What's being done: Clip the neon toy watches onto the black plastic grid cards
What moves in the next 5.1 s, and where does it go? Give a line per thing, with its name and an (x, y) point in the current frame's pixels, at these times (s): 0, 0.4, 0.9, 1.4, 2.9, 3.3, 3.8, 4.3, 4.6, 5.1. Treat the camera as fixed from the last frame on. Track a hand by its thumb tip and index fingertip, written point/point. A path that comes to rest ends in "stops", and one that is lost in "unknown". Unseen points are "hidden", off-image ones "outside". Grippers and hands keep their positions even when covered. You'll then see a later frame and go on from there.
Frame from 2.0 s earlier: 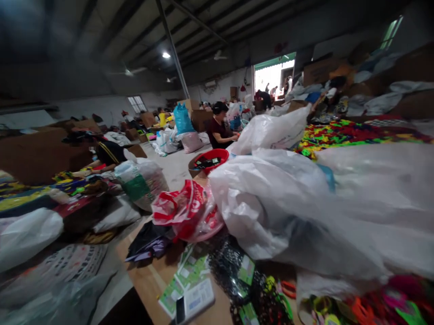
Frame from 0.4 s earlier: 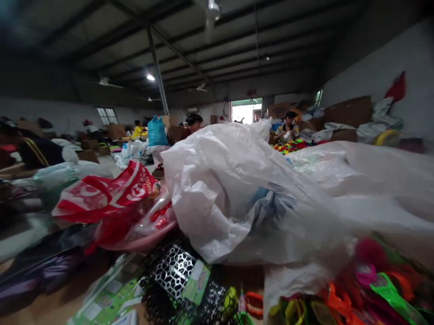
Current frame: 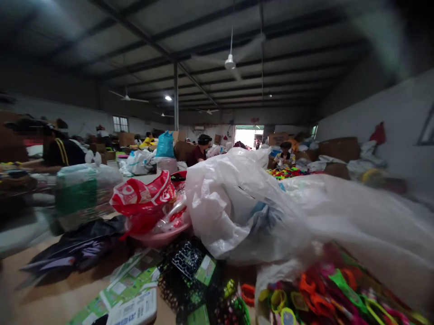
black plastic grid card: (217, 309) (217, 309) (217, 309) outside outside stops

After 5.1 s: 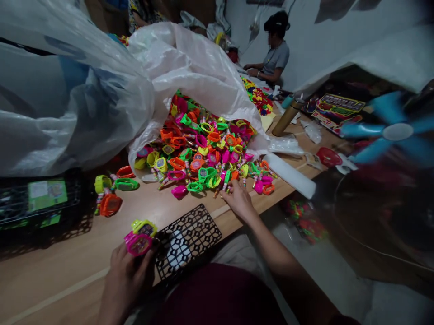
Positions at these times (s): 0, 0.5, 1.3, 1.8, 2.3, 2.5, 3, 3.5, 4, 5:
pink toy watch: (138, 243) (97, 262) stops
yellow toy watch: (145, 229) (104, 244) stops
green toy watch: (234, 177) (230, 181) (171, 219) (164, 233) (164, 229) (163, 231) (162, 228) (150, 226) hidden hidden
pink toy watch: hidden (222, 195) (222, 195) (222, 195) (220, 200) (189, 209) (175, 216) (159, 217) (159, 221) hidden
orange toy watch: hidden hidden (230, 175) (230, 175) (230, 175) (230, 175) (230, 175) (228, 173) (198, 205) (156, 229)
left hand: (152, 251)/(149, 243) (123, 231)/(129, 212) (147, 230)/(147, 213) (153, 230)/(158, 211) (169, 226)/(164, 209) (168, 227)/(162, 208) (172, 237)/(165, 205) (154, 226)/(147, 207) (158, 224)/(158, 206) (161, 224)/(156, 212)
right hand: (223, 192)/(228, 187) (233, 189)/(234, 189) (176, 235)/(166, 237) (178, 238)/(163, 243) (220, 214)/(221, 204) (191, 222)/(188, 214) (181, 238)/(167, 231) (228, 183)/(226, 181) (199, 215)/(194, 214) (223, 193)/(213, 191)

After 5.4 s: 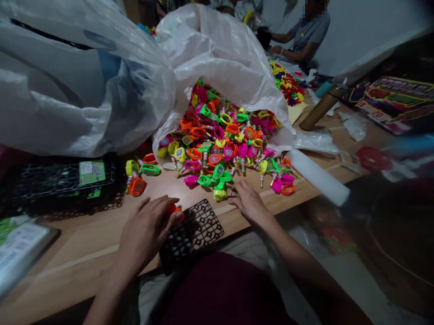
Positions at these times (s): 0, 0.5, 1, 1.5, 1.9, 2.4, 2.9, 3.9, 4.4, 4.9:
yellow toy watch: (220, 193) (187, 194) (184, 207) (175, 204) (175, 205) (172, 204) (173, 205) hidden hidden hidden
green toy watch: hidden (220, 173) (220, 173) (207, 204) (208, 207) (205, 209) (205, 209) (184, 206) (181, 210) (174, 212)
green toy watch: hidden hidden hidden hidden hidden (230, 189) (235, 203) (231, 197) (231, 197) (220, 193)
left hand: (181, 212)/(179, 202) (182, 212)/(177, 202) (191, 210)/(188, 193) (182, 212)/(178, 195) (180, 211)/(175, 191) (175, 208)/(172, 190) (175, 208)/(173, 190) (173, 205)/(173, 197) (181, 202)/(177, 194) (177, 208)/(177, 199)
right hand: (233, 198)/(231, 194) (194, 208)/(187, 206) (208, 196)/(199, 194) (224, 193)/(221, 194) (217, 187)/(216, 189) (237, 179)/(230, 176) (232, 193)/(220, 195) (197, 218)/(185, 210) (195, 212)/(186, 210) (221, 192)/(212, 185)

